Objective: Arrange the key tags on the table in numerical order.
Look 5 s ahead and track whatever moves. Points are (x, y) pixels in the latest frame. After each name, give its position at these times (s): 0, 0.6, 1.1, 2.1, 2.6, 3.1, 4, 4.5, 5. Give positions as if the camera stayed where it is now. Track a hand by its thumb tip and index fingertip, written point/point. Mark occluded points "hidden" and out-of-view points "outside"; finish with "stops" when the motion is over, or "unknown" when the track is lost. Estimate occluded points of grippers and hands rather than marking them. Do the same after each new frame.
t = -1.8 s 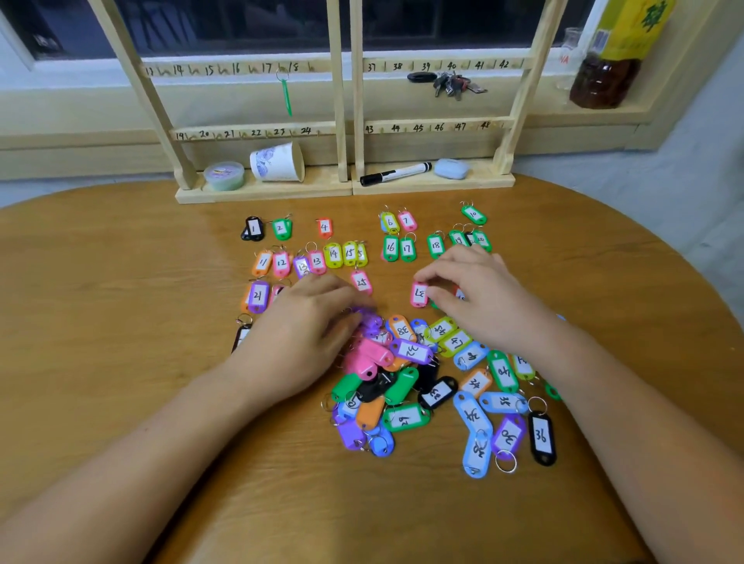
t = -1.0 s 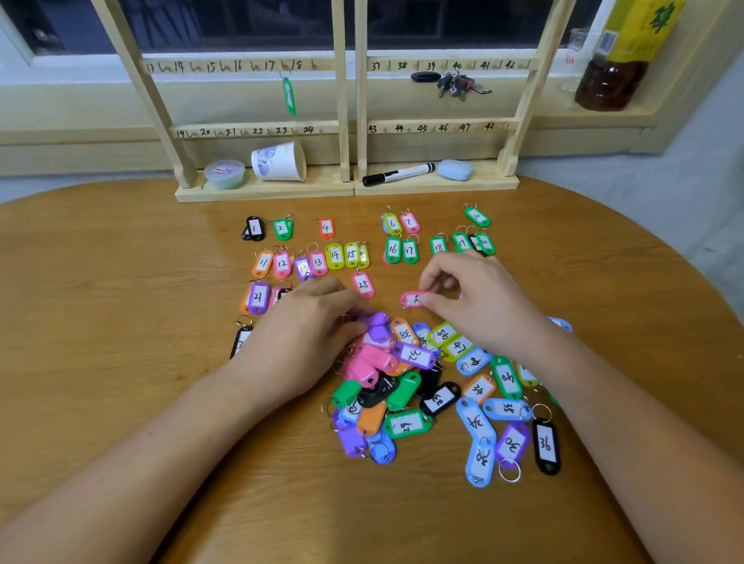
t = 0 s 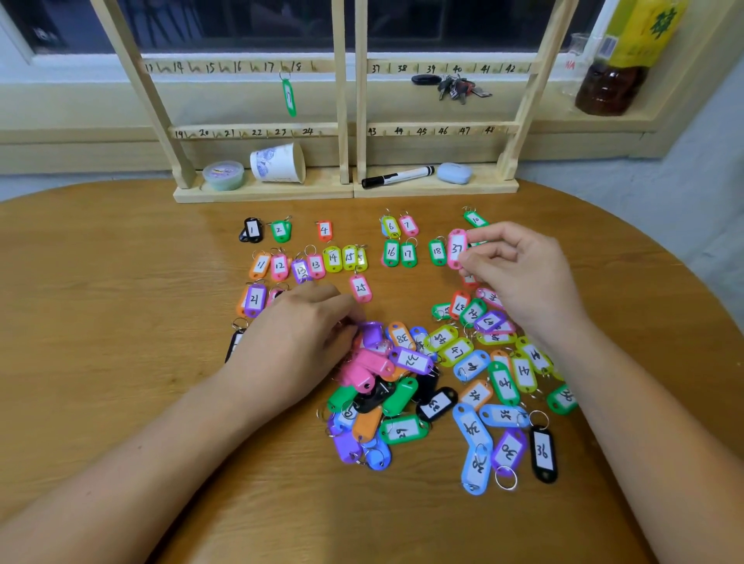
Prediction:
pink key tag 37: (457, 248) (501, 269) (493, 300) (429, 311) hidden hidden (426, 315) (426, 315) hidden
purple key tag 5: (367, 327) hidden hidden (385, 343) (396, 329) (392, 309) (373, 217) (366, 231) (360, 235)
left hand: (353, 330)/(361, 322) (446, 315)/(433, 319) (450, 344)/(437, 352) (374, 345)/(378, 337) (369, 326)/(384, 321) (377, 321)/(364, 302) (324, 335)/(318, 321) (302, 325)/(310, 322) (260, 344)/(270, 338)
right hand: (462, 261)/(466, 242) (511, 276)/(509, 274) (500, 306)/(502, 307) (434, 313)/(441, 309) (399, 317)/(394, 306) (402, 312)/(407, 316) (375, 215)/(378, 213) (368, 221)/(374, 223) (340, 354)/(328, 338)

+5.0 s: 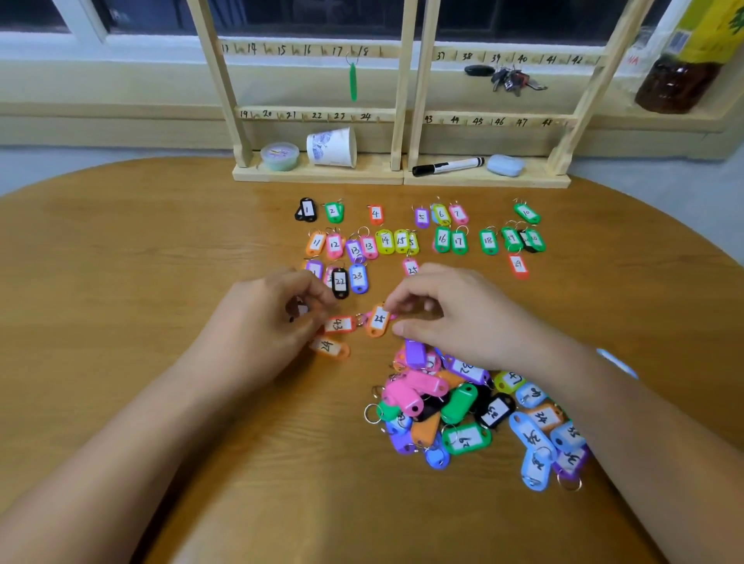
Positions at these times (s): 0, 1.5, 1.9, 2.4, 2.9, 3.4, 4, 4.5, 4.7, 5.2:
orange key tag 25: (378, 321) (397, 303) (398, 299) (396, 319) (397, 322) (398, 319) (398, 318) (382, 358) stops
red key tag 43: (339, 324) (339, 325) (331, 291) (337, 318) (349, 366) (361, 348) (360, 354) stops
orange key tag 24: (329, 347) (329, 347) (329, 347) (329, 347) (329, 347) (329, 347) (329, 347) (345, 379) (346, 386) (332, 368)
left hand: (323, 314)/(335, 309) (347, 329)/(336, 320) (333, 289)/(333, 285) (333, 301)/(337, 304) (352, 345)/(348, 351) (357, 326)/(353, 332) (356, 330)/(349, 330) (357, 396)/(345, 368) (333, 389)/(346, 373) (317, 350)/(346, 356)
right hand: (398, 330)/(388, 313) (399, 304)/(396, 294) (405, 288)/(379, 278) (397, 306)/(369, 310) (398, 306)/(375, 308) (397, 307)/(381, 307) (399, 305)/(386, 306) (382, 346)/(343, 345) (390, 346)/(348, 347) (389, 349)/(347, 353)

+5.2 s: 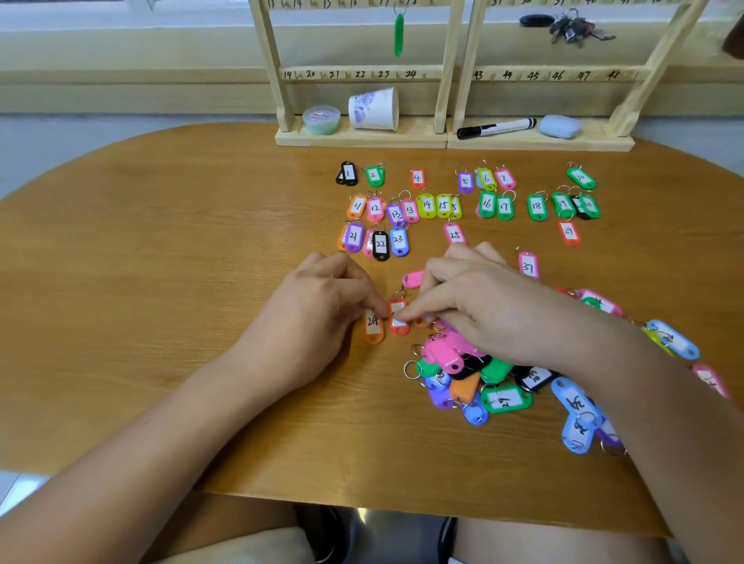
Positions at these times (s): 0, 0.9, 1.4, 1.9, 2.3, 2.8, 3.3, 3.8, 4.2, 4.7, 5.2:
orange key tag 25: (423, 319) (422, 287) (442, 273) (459, 265) (454, 255) (479, 213) (498, 201) (458, 230) stops
orange key tag 24: (373, 324) (364, 313) (368, 305) (439, 247) (440, 239) (431, 211) (432, 217) (434, 236) stops
left hand: (358, 308)/(387, 314) (374, 326)/(363, 298) (370, 308)/(359, 294) (442, 263)/(429, 265) (439, 251)/(431, 262) (434, 225)/(427, 224) (432, 201)/(422, 210) (436, 219)/(420, 229) (435, 220)/(409, 225) (412, 188)/(408, 198) (413, 275)/(413, 271)
right hand: (430, 310)/(387, 311) (430, 278)/(434, 271) (447, 258)/(436, 239) (449, 249)/(461, 195) (452, 241)/(477, 199) (487, 220)/(491, 215) (499, 206)/(510, 193) (458, 227)/(472, 220) (458, 227)/(471, 221) (495, 213)/(500, 217) (509, 298)/(513, 301)

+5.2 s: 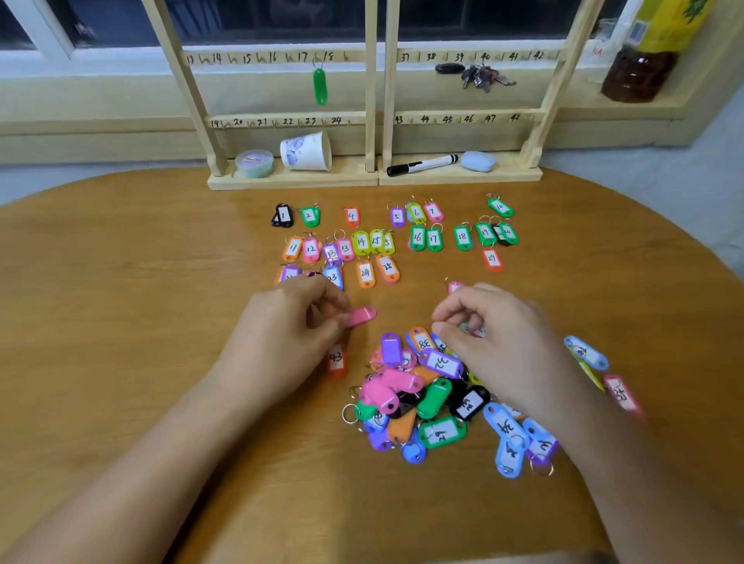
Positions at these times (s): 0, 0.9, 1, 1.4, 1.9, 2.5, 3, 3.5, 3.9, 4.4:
red key tag 43: (337, 359) (337, 359) (337, 359) (337, 359) (338, 370) stops
pink key tag 11: (359, 316) (361, 311) (365, 308) (378, 302) (384, 277) (385, 278) (393, 264) (398, 254) (400, 246) (460, 190)
purple key tag 26: (392, 349) (392, 349) (392, 349) (392, 349) (392, 349) (392, 349) (393, 352) (372, 283) (360, 274) (359, 245)
left hand: (346, 316)/(345, 313) (353, 303)/(334, 320) (351, 298)/(340, 319) (343, 310)/(346, 317) (339, 349)/(328, 343) (339, 352)/(325, 349) (381, 352)/(404, 340) (365, 293)/(375, 295) (353, 285)/(362, 250) (356, 251)/(363, 222)
right hand: (438, 330)/(441, 333) (385, 316)/(381, 301) (377, 311)/(375, 299) (388, 291)/(386, 290) (395, 283)/(400, 277) (393, 290)/(400, 281) (403, 278)/(409, 271) (411, 266)/(414, 263) (419, 258)/(418, 257) (469, 199)/(470, 197)

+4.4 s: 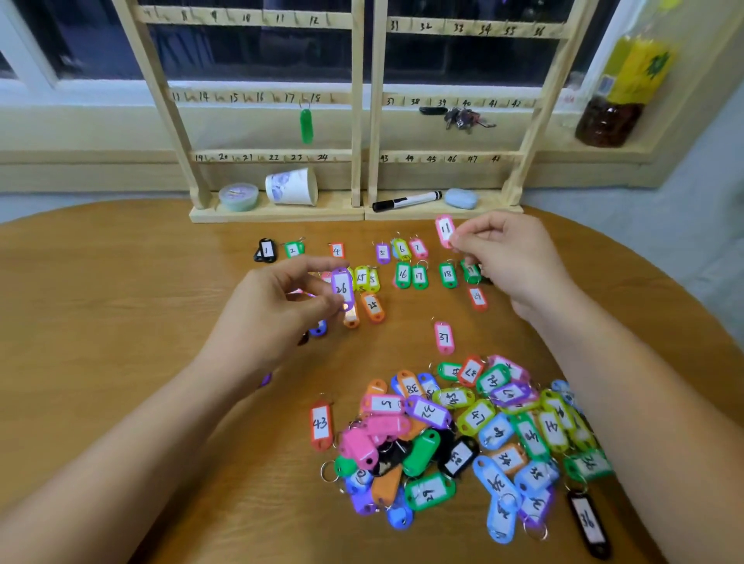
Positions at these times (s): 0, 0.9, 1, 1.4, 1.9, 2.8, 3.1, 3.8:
pink key tag 11: (445, 230) (293, 280) (287, 281) (276, 287) stops
purple key tag 26: (343, 288) (225, 293) (225, 297) (250, 301) (355, 297) (404, 308) stops
left hand: (340, 295)/(347, 265) (218, 296)/(225, 270) (218, 300)/(221, 279) (242, 305)/(239, 287) (297, 326)/(295, 314) (323, 370)/(323, 357) (328, 388)/(328, 376) (385, 371)/(391, 360)
right hand: (454, 241)/(454, 238) (299, 283)/(303, 278) (293, 284)/(292, 280) (275, 261)/(285, 284) (353, 294)/(360, 289) (403, 300)/(417, 298) (437, 307)/(440, 310) (477, 381)/(481, 370)

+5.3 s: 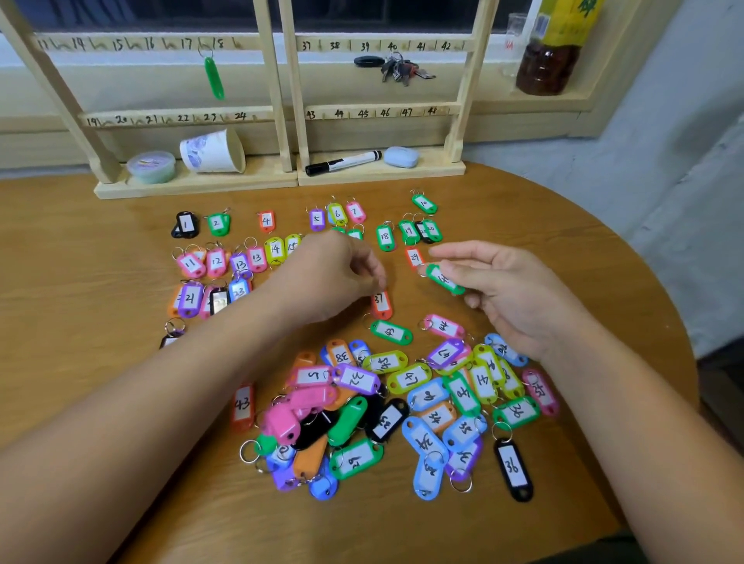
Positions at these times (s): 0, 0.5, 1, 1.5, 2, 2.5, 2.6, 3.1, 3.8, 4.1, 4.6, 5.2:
green key tag 46: (444, 278) (423, 284) (357, 303) (360, 320) (343, 353) (341, 368) stops
yellow key tag 45: (385, 362) (385, 362) (385, 362) (385, 362) (385, 362) (419, 388) (418, 389) (432, 387) (483, 296) (492, 295) (489, 296) (450, 295)
yellow key tag 47: (408, 378) (408, 378) (408, 378) (408, 378) (408, 378) hidden hidden hidden (446, 380) (444, 381) (427, 330) (340, 332)
left hand: (378, 281)/(379, 285) (334, 294)/(334, 295) (326, 376)/(348, 331) (373, 448)/(401, 371) (349, 437)/(370, 397) (292, 433)/(317, 402) (298, 432)/(323, 404) (354, 377)/(371, 369) (448, 384)/(437, 365) (442, 385)/(438, 366) (418, 334)/(435, 317) (322, 317)/(331, 329)
right hand: (443, 271)/(433, 256) (426, 274)/(426, 254) (373, 292)/(373, 278) (374, 309)/(373, 298) (353, 337)/(355, 335) (420, 391)/(398, 377) (415, 401)/(400, 384) (434, 398)/(428, 375) (494, 307)/(499, 295) (504, 308)/(509, 291) (499, 310)/(507, 291) (462, 303)/(467, 288)

